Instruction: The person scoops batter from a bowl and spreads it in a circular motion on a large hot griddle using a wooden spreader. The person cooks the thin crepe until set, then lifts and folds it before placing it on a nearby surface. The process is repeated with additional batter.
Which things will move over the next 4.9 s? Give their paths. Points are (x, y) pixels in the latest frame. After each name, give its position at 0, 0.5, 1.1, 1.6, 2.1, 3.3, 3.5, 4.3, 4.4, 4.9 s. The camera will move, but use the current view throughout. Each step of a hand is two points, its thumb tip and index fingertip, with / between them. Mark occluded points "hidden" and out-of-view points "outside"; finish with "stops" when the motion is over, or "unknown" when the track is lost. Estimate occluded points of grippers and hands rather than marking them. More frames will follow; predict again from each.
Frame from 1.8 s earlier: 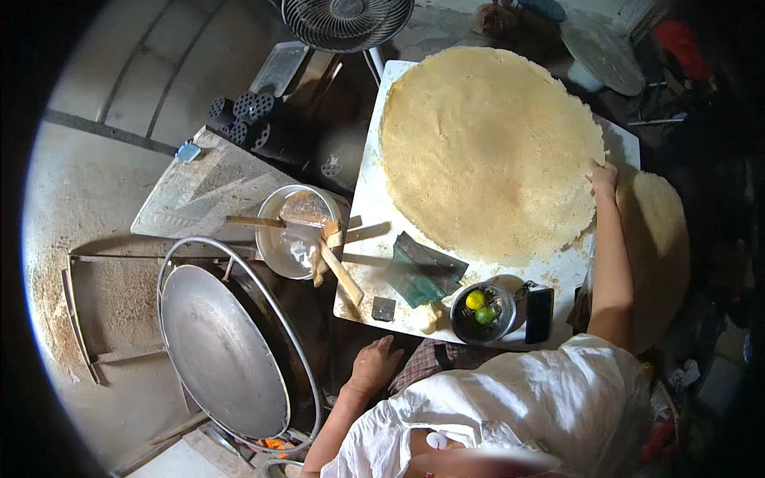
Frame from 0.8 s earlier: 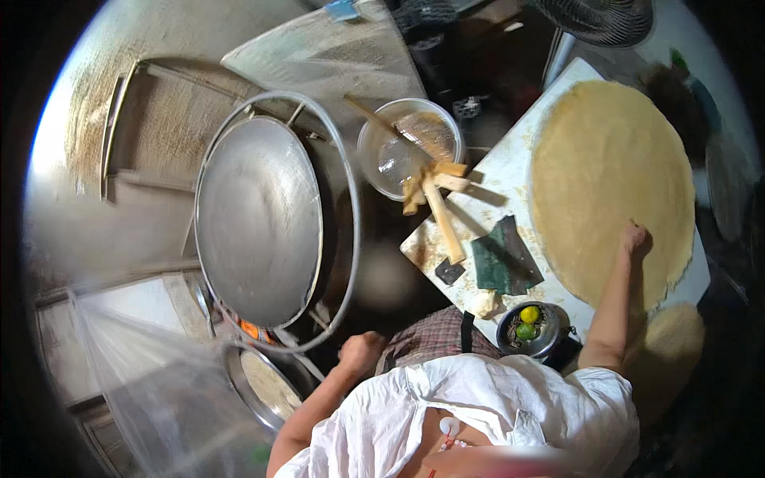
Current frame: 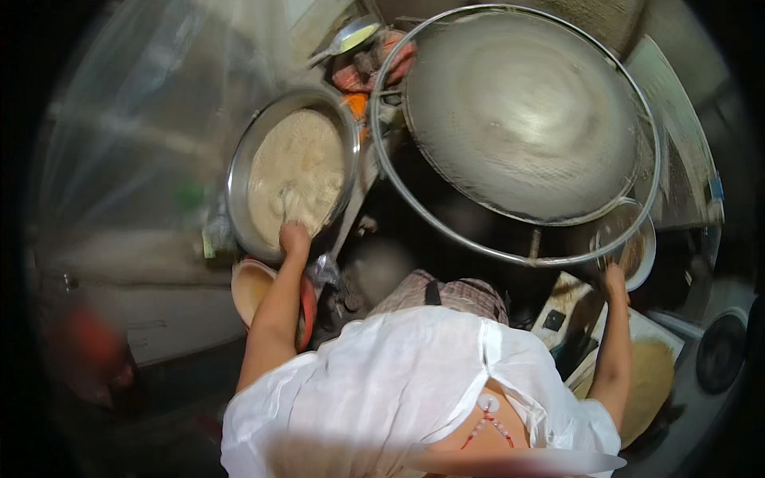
long-handled metal ladle: (287, 208) (284, 210) (280, 238) (307, 241) (280, 155) (294, 205) stops
narrow dark wooden spreader: (601, 249) (584, 284) (568, 271) (571, 270) (573, 263) (532, 174) (554, 190) (557, 173) (510, 181) (548, 170)
lump of pale dough: hidden hidden hidden (315, 204) (283, 85) (547, 169) (568, 175) (568, 166) (558, 170) (559, 173)
left hand: (309, 219)/(304, 223) (287, 227)/(286, 230) (286, 253)/(283, 259) (310, 245)/(304, 257) (284, 171)/(291, 191) (347, 164)/(350, 176) (401, 158)/(402, 171) (385, 160)/(386, 169) (391, 159)/(387, 169) (371, 155)/(378, 164)
right hand: (611, 274)/(611, 274) (579, 288)/(574, 295) (556, 277)/(557, 277) (546, 279)/(545, 280) (552, 286)/(528, 288) (517, 235)/(499, 258) (537, 260)/(526, 279) (535, 235)/(529, 247) (519, 250)/(519, 250) (532, 246)/(534, 247)

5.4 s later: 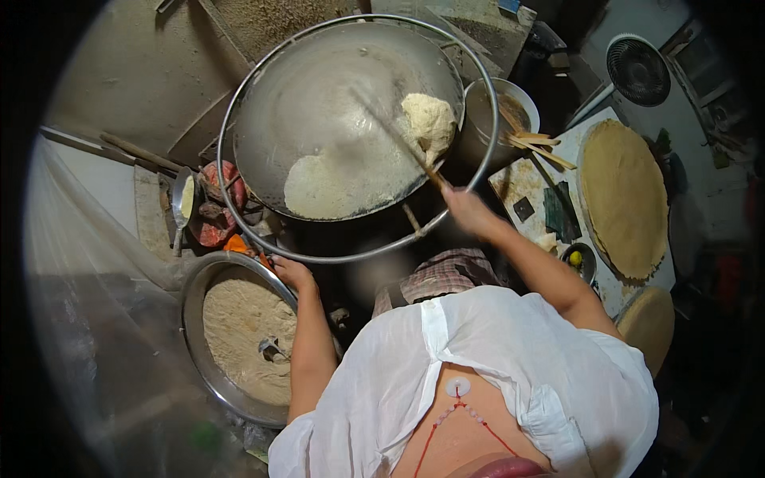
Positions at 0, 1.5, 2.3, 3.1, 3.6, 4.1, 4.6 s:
narrow dark wooden spreader: (403, 142) (404, 178) (428, 145) (424, 131) (401, 164) (430, 137) (417, 130)
left hand: (277, 254)/(286, 257) (279, 255)/(293, 255) (287, 255)/(298, 256) (290, 256)/(300, 256) (266, 258)/(274, 258) (295, 242)/(303, 249) (302, 244)/(306, 252)
right hand: (451, 189)/(457, 203) (464, 217)/(464, 212) (475, 209)/(470, 197) (476, 189)/(474, 183) (458, 202)/(458, 197) (474, 190)/(479, 196) (460, 187)/(463, 196)

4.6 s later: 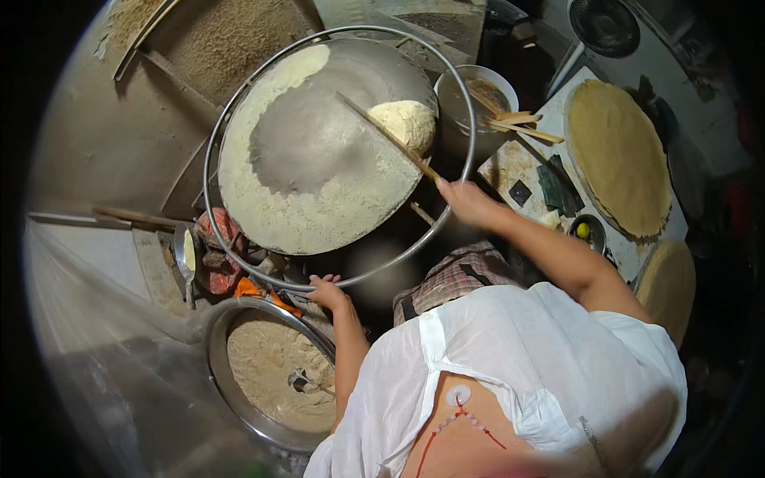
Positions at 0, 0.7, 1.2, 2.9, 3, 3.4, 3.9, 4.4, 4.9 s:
narrow dark wooden spreader: (392, 140) (395, 140) (411, 155) (381, 105) (394, 97) (390, 157) (391, 166) (363, 172) (396, 151)
lump of pale dough: (405, 125) (404, 126) (402, 132) (391, 126) (393, 127) (361, 150) (349, 152) (325, 158) (333, 159)
left hand: (307, 275)/(313, 281) (313, 273)/(324, 279) (290, 295)/(308, 291) (297, 274)/(311, 278) (296, 274)/(310, 279) (287, 278)/(299, 284) (318, 276)/(338, 272) (331, 277)/(357, 280) (352, 272)/(375, 278)
right hand: (448, 188)/(454, 196) (454, 189)/(456, 192) (468, 197)/(475, 198) (444, 152)/(457, 170) (446, 152)/(457, 171) (434, 206)/(446, 210) (436, 227)/(446, 228) (413, 220)/(425, 217) (438, 211)/(449, 210)

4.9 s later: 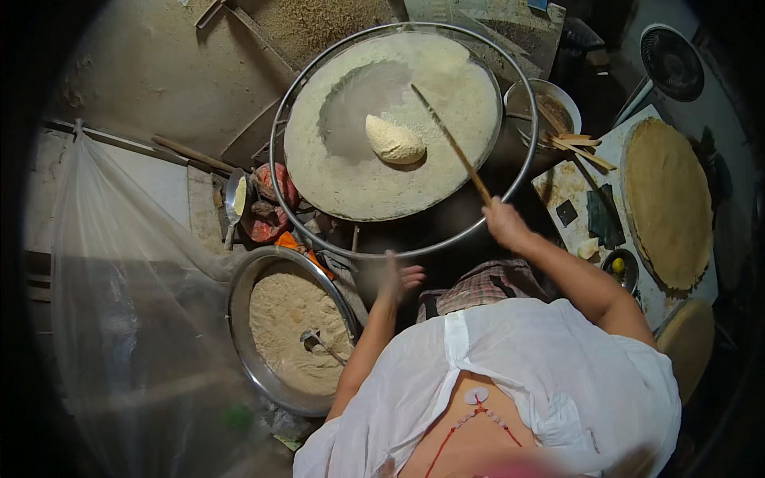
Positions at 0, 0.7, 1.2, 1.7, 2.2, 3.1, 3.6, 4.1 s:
narrow dark wooden spreader: (454, 146) (456, 151) (414, 180) (415, 171) (434, 178) (452, 154) (430, 159) (464, 131)
lump of pale dough: (394, 141) (395, 149) (388, 155) (381, 161) (405, 153) (404, 149) (408, 137) (415, 125)
left hand: (390, 251)/(410, 262) (396, 244)/(414, 258) (418, 239)/(439, 263) (369, 250)/(392, 260) (368, 252)/(392, 258) (401, 246)/(429, 263) (372, 251)/(396, 256) (417, 251)/(437, 269)
right hand: (482, 209)/(493, 210) (480, 217)/(488, 219) (438, 236)/(447, 237) (451, 223)/(458, 222) (461, 245)/(470, 244) (478, 218)/(486, 219) (455, 219)/(465, 221) (488, 192)/(497, 195)

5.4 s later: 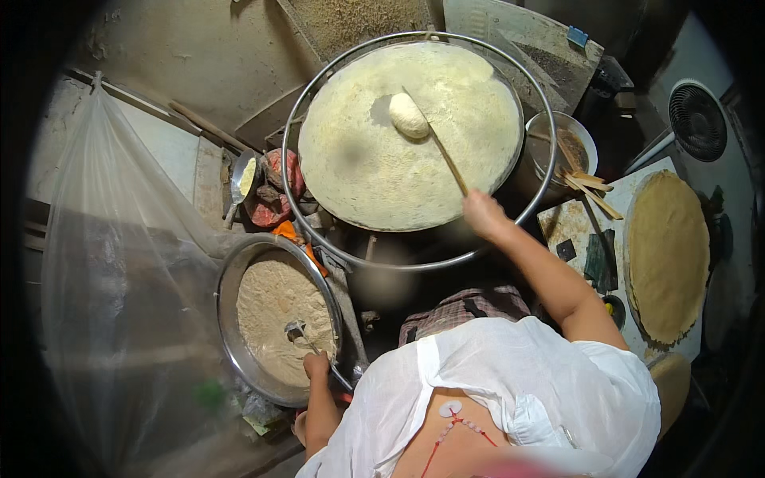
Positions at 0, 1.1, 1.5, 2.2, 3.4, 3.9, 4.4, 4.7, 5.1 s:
long-handled metal ladle: (316, 351) (349, 200) (394, 183) (309, 353) (309, 345) stops
narrow dark wooden spreader: (441, 147) (433, 165) (436, 193) (432, 186) (491, 100) (512, 123) (557, 214) (578, 195) (544, 157)
long wide bamboo scraper: (598, 200) (598, 200) (598, 200) (598, 200) (598, 200) (598, 200) (598, 200) (598, 200) (592, 183)
lump of pale dough: (409, 116) (387, 131) (381, 140) (294, 336) hidden hidden hidden hidden hidden
left hand: (324, 353)/(317, 359) (361, 207)/(369, 224) (403, 177)/(412, 189) (314, 350)/(309, 355) (331, 241)/(346, 248) (316, 237)/(331, 243) (326, 240)/(347, 249) (405, 283)/(417, 297) (400, 322)/(404, 332)
right hand: (466, 202)/(472, 203) (467, 219)/(478, 220) (453, 234)/(464, 235) (462, 248)/(473, 248) (502, 129)/(519, 147) (542, 180)/(546, 173) (560, 283)/(567, 283) (588, 241)/(597, 248) (595, 186)/(598, 184)

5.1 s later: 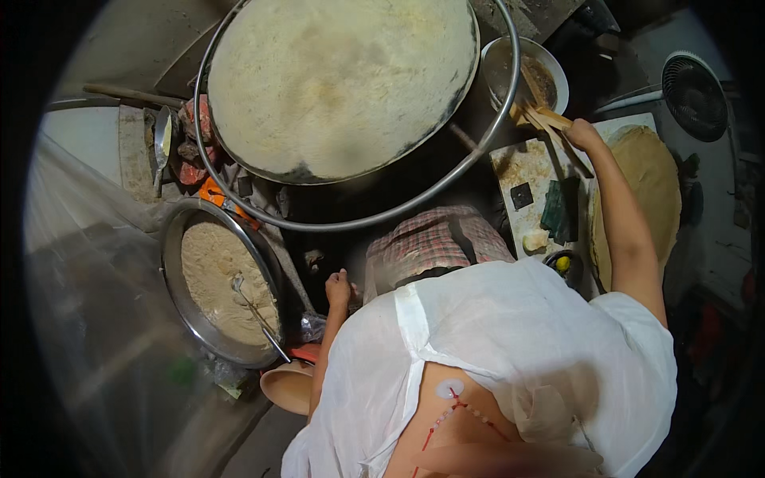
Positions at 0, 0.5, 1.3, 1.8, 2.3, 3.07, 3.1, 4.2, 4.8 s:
long wide bamboo scraper: (562, 124) (553, 164) (510, 110) (486, 71) (479, 78) (404, 189) (406, 187) (449, 156) (418, 71)
left hand: (341, 268)/(347, 277) (345, 254)/(342, 262) (463, 143)/(454, 145) (487, 54)/(478, 37) (478, 56)/(468, 45) (385, 184)/(385, 161) (388, 191)/(388, 167) (447, 176)/(449, 148) (413, 57)/(400, 44)
right hand: (565, 130)/(569, 127) (558, 174)/(559, 178) (520, 237)/(530, 240) (551, 185)/(550, 159) (555, 187)/(545, 158) (475, 276)/(481, 262) (474, 280)/(483, 270) (490, 270)/(497, 281) (497, 142)/(509, 171)

